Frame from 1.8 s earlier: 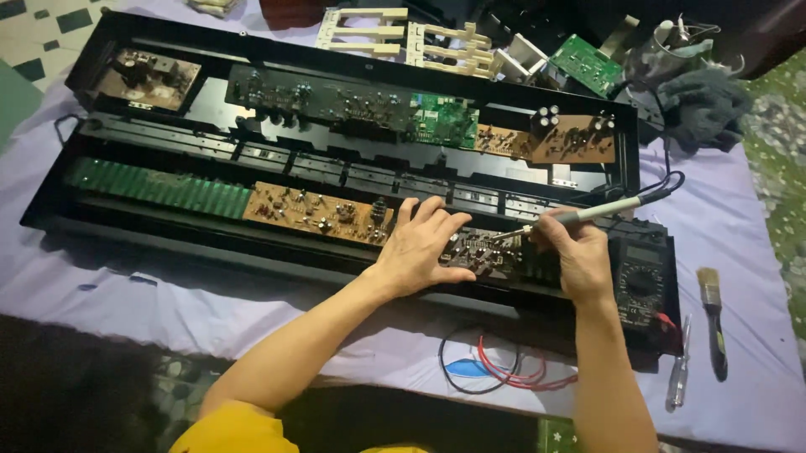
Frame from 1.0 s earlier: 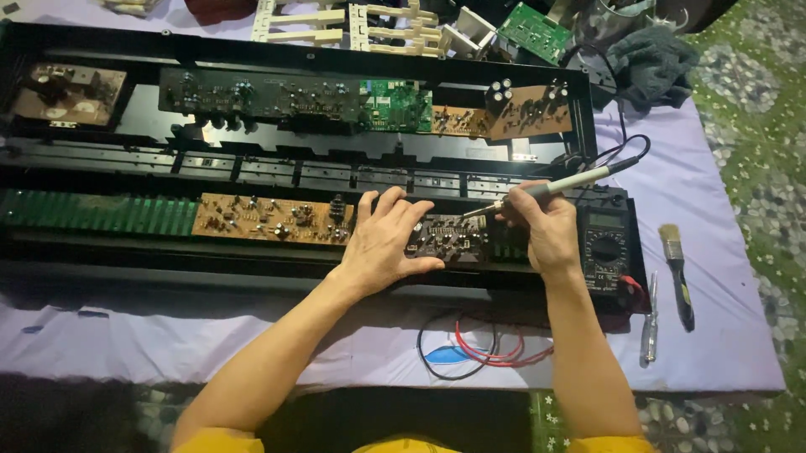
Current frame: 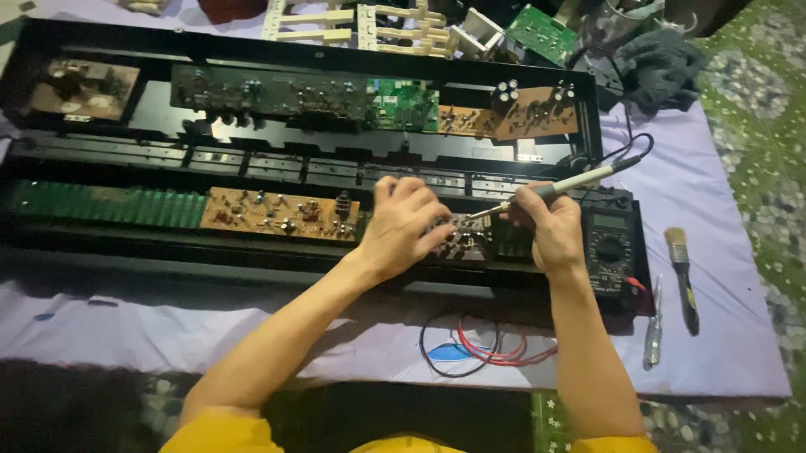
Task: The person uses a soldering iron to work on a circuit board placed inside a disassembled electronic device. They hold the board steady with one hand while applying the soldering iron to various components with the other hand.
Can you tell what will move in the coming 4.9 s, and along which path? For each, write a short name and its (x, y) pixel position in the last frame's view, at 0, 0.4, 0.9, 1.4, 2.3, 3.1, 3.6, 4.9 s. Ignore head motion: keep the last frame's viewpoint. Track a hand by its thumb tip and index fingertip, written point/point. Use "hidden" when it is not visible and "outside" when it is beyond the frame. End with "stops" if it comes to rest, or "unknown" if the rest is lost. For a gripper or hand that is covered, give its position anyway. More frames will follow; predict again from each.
left hand: (455, 229)/(445, 215) (455, 225)/(448, 221) (454, 225)/(452, 218) (455, 224)/(454, 220) (453, 232)/(443, 207) (441, 265)/(429, 201) stops

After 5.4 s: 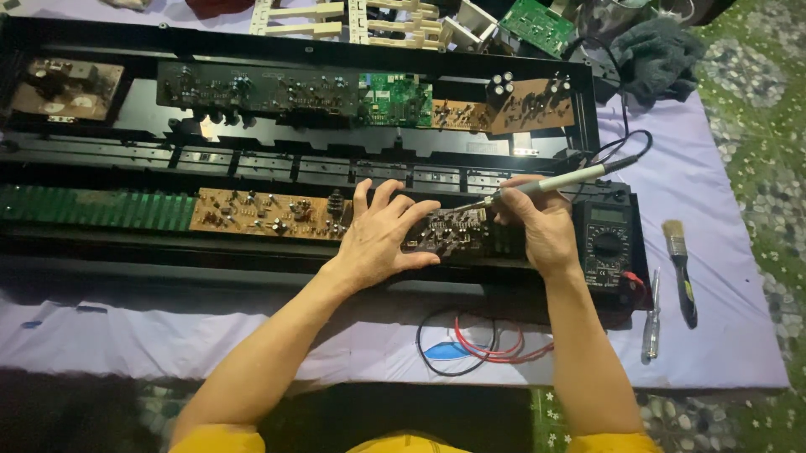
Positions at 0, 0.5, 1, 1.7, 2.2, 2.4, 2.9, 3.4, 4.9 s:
left hand: (437, 261)/(434, 205) (437, 261)/(431, 214) (438, 261)/(434, 217) (438, 260)/(435, 217) (438, 259)/(436, 216) (437, 260)/(437, 214) (439, 266)/(438, 194) (439, 270)/(437, 190) (425, 219)/(410, 164)

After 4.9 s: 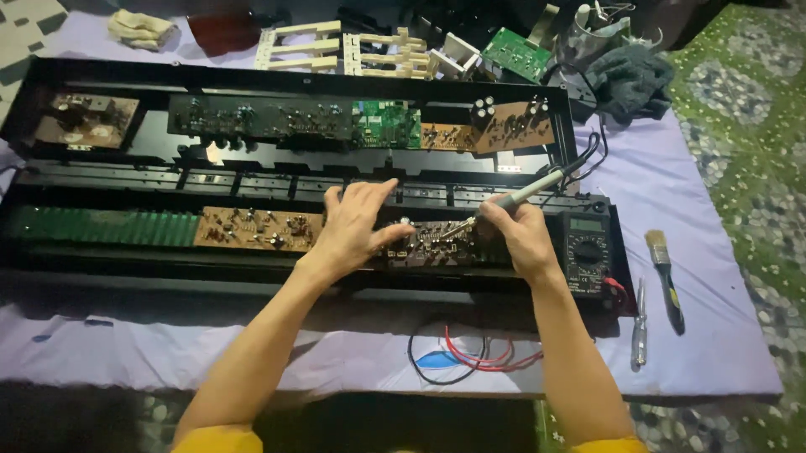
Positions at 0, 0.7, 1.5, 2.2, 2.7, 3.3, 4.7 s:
left hand: (413, 230)/(398, 180) (420, 265)/(414, 211) (419, 270)/(409, 214) (417, 270)/(408, 214) (421, 272)/(410, 204) (419, 261)/(411, 207) (417, 268)/(411, 212)

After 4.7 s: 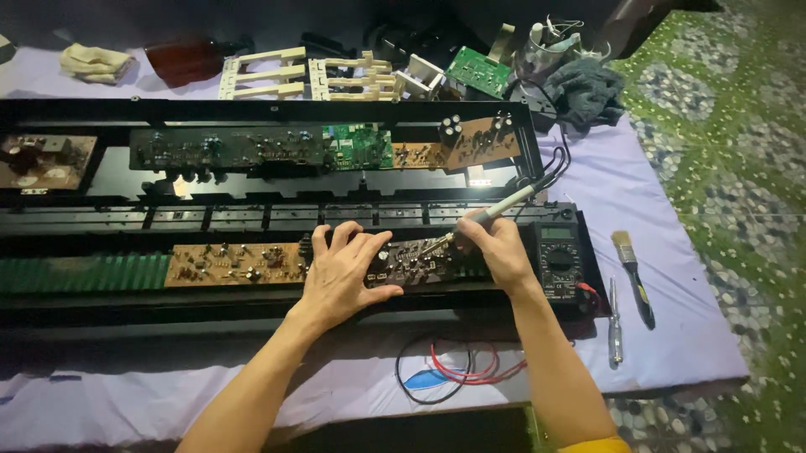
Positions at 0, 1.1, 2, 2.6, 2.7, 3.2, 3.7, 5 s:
left hand: (398, 290)/(389, 235) (398, 292)/(388, 236) (399, 292)/(387, 236) (398, 290)/(387, 237) (398, 291)/(387, 237) (399, 291)/(388, 237) (399, 290)/(388, 237) (425, 237)/(400, 182)

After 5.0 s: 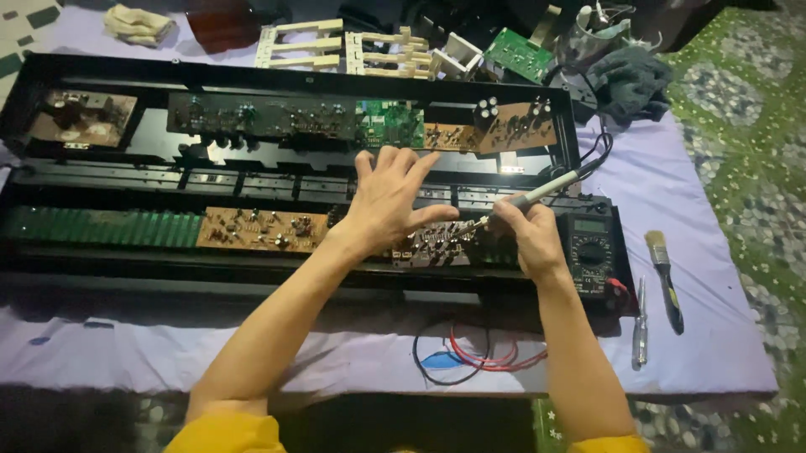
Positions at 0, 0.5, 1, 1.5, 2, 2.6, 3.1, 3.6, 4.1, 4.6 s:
left hand: (456, 216)/(434, 160) (424, 266)/(415, 213) (420, 273)/(415, 212) (421, 269)/(415, 212) (432, 258)/(418, 184) (428, 276)/(430, 208) (422, 273)/(425, 215) stops

